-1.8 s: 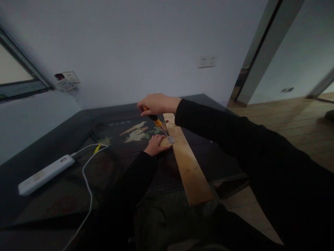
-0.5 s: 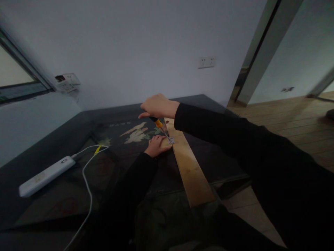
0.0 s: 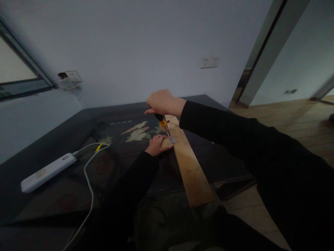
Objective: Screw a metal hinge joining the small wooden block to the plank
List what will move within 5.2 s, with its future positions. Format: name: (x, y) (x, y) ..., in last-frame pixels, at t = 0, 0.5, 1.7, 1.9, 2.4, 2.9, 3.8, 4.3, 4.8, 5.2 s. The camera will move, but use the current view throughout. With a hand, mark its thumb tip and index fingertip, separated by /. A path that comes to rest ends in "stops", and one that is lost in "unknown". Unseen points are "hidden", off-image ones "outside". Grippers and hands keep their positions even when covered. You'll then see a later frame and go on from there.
right hand: (147, 113)/(151, 107) (152, 115)/(153, 110) (143, 114)/(148, 109) (145, 117)/(147, 113) (145, 113)/(149, 109) (148, 114)/(150, 110) (156, 117)/(150, 116) (148, 116)/(150, 110) (149, 118)/(146, 118) (144, 120)/(148, 115)

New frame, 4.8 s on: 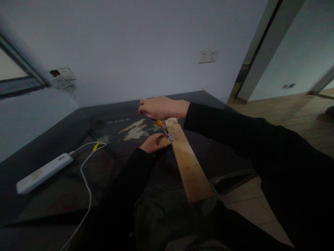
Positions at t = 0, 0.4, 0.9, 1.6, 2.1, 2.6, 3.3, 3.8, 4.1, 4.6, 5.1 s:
yellow and black screwdriver: (159, 123) (159, 124) (159, 123) (159, 123) (159, 123) (159, 123) (159, 122) (159, 122) (159, 122) (174, 110) (191, 121)
left hand: (166, 146)/(167, 136) (166, 146)/(167, 136) (166, 146)/(167, 137) (166, 146)/(167, 137) (166, 146)/(167, 137) (166, 146)/(168, 136) (166, 146)/(168, 136) (166, 146)/(168, 136) (166, 146)/(168, 137) (166, 146)/(166, 135) (158, 138)/(159, 134)
right hand: (144, 115)/(141, 116) (140, 118)/(143, 112) (141, 118)/(143, 113) (145, 116)/(143, 113) (145, 120)/(142, 113) (147, 117)/(144, 113) (147, 116)/(145, 114) (148, 116)/(146, 115) (147, 115)/(145, 112) (179, 95)/(181, 95) (204, 116)/(205, 118)

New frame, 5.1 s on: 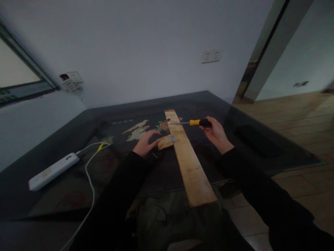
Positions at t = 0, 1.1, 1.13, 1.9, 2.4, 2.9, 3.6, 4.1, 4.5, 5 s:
yellow and black screwdriver: (194, 123) (192, 127) (192, 127) (194, 125) (194, 126) (196, 120) (176, 120) (172, 121) (165, 120) (161, 120)
small metal screw: (155, 155) (158, 148) (158, 145) (171, 138) (171, 138) (171, 137) (170, 138) stops
left hand: (160, 140)/(161, 136) (157, 146)/(156, 146) (158, 143)/(157, 143) (169, 138)/(170, 137) (170, 140)/(171, 139) (170, 140)/(170, 138) stops
right hand: (207, 118)/(208, 120) (204, 120)/(205, 122) (204, 120)/(205, 122) (207, 119)/(207, 121) (207, 119)/(207, 121) (211, 109)/(209, 112) (174, 105)/(178, 104) (169, 108)/(174, 106) (157, 110)/(157, 104) (150, 112)/(149, 109)

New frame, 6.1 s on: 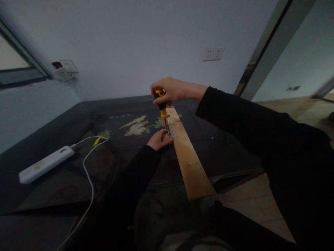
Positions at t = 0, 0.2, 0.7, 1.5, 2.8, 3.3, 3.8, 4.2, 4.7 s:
yellow and black screwdriver: (164, 113) (165, 113) (163, 114) (162, 115) (157, 117) stops
right hand: (154, 105)/(154, 100) (156, 104)/(155, 100) (153, 108)/(152, 103) (150, 105)/(150, 98) (149, 112)/(143, 103) (144, 111)/(137, 103) (140, 111)/(139, 101) (144, 113)/(137, 104) (141, 111)/(134, 100)

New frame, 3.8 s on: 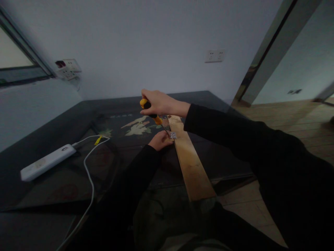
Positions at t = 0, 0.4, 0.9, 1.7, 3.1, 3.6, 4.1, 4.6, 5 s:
yellow and black screwdriver: (158, 120) (157, 120) (158, 119) (162, 120) (168, 116) (168, 117) (166, 118) (166, 119) (164, 120)
left hand: (173, 143)/(173, 135) (173, 143)/(173, 136) (173, 143)/(173, 134) (173, 144)/(173, 136) (169, 145)/(168, 139) stops
right hand: (143, 113)/(142, 103) (146, 115)/(140, 106) (143, 113)/(137, 102) (148, 114)/(147, 109) (162, 107)/(162, 102) (165, 105)/(165, 104) (161, 111)/(159, 107) (155, 111)/(157, 107) (158, 112)/(155, 110)

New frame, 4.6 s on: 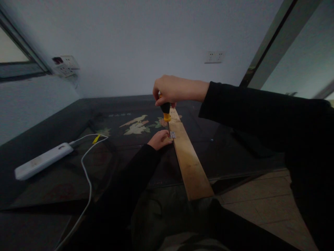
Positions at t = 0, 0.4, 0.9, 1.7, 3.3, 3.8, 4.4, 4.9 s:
yellow and black screwdriver: (167, 116) (166, 117) (164, 116) (162, 119) (163, 121) (163, 121) (164, 121) (161, 124)
right hand: (157, 108)/(158, 104) (160, 109)/(156, 107) (153, 105)/(150, 100) (149, 109)/(146, 107) (150, 113)/(150, 109) (145, 110)/(148, 107) (150, 113)/(149, 109) (145, 117)/(144, 114)

